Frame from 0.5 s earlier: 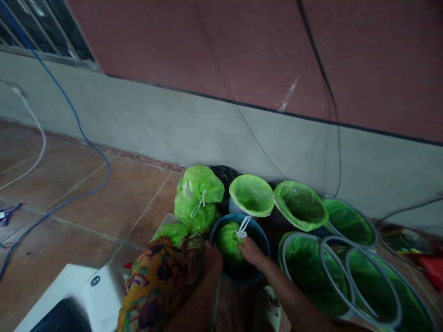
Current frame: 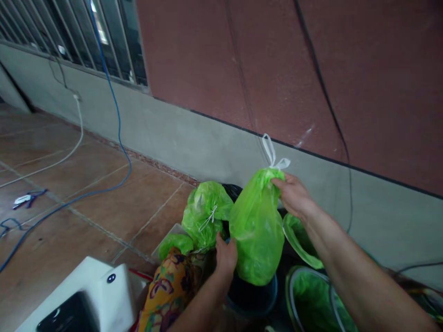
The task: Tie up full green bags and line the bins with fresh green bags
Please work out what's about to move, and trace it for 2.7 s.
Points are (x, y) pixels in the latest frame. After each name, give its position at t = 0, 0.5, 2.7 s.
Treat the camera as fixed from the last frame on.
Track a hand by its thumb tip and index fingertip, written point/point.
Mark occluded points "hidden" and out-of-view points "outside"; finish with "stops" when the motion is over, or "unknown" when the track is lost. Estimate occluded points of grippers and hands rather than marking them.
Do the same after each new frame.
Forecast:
full green bag with white drawstring: (258, 226) (227, 189) (238, 196)
fresh green bin liner: (175, 244) (175, 244) (256, 247)
left hand: (232, 239)/(224, 232) (210, 205)/(206, 203) (234, 229)/(222, 209)
right hand: (267, 180)/(267, 178) (238, 191)/(243, 183) (336, 263)/(327, 255)

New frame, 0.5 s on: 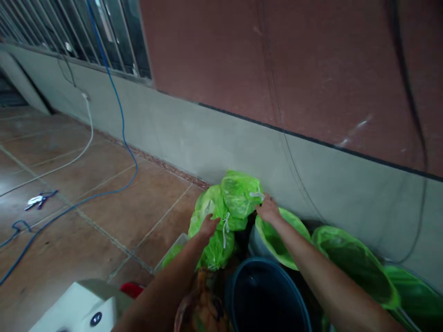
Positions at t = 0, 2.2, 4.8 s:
fresh green bin liner: (173, 255) (296, 306) (405, 301)
left hand: (221, 217)/(216, 213) (261, 280)/(240, 241) (253, 312)/(266, 285)
right hand: (255, 201)/(262, 191) outside outside

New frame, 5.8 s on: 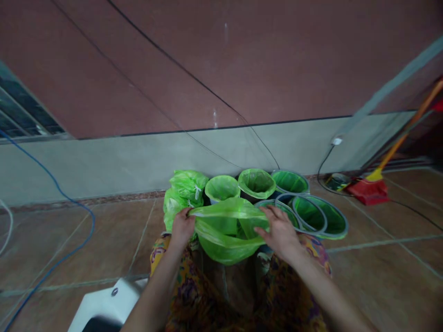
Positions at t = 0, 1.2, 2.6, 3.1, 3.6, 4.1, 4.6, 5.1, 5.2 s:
fresh green bin liner: (228, 231) (229, 228) (233, 231) (236, 231) (236, 228) (236, 226) (238, 227) (237, 224) (237, 223)
left hand: (191, 216)/(196, 209) (212, 202)/(213, 201) (222, 205)/(223, 207) (224, 205)/(225, 206) (223, 203)/(225, 205) (221, 204)/(224, 206) (224, 204)/(225, 206) (216, 199)/(218, 200) (224, 199)/(221, 197)
right hand: (258, 228)/(258, 209) (239, 211)/(236, 198) (237, 200)/(236, 204) (230, 203)/(228, 205) (231, 207)/(228, 198) (234, 198)/(233, 202) (229, 201)/(228, 204) (239, 193)/(238, 196) (238, 193)/(237, 196)

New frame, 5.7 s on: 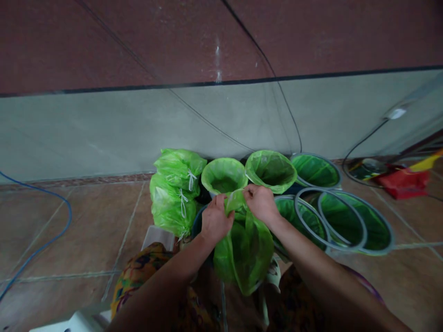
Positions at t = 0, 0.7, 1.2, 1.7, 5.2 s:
fresh green bin liner: (242, 243) (238, 240) (242, 232) (233, 228) (225, 235)
left hand: (230, 212)/(226, 199) (218, 202)/(223, 201) (206, 203)/(212, 202) (196, 199)/(201, 200) unknown
right hand: (246, 191)/(243, 194) (238, 204)/(233, 197) (254, 201)/(251, 195) (236, 222)/(233, 219) (248, 208)/(250, 212)

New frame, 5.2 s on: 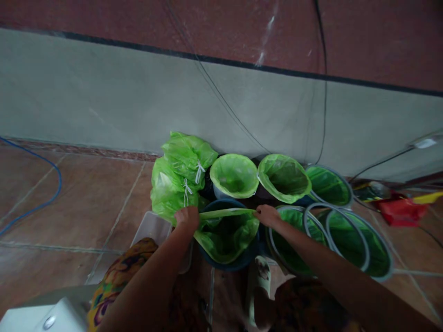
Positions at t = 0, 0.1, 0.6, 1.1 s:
right hand: (255, 212)/(256, 216) (255, 212)/(254, 211) (246, 208)/(245, 209) (243, 202)/(241, 203)

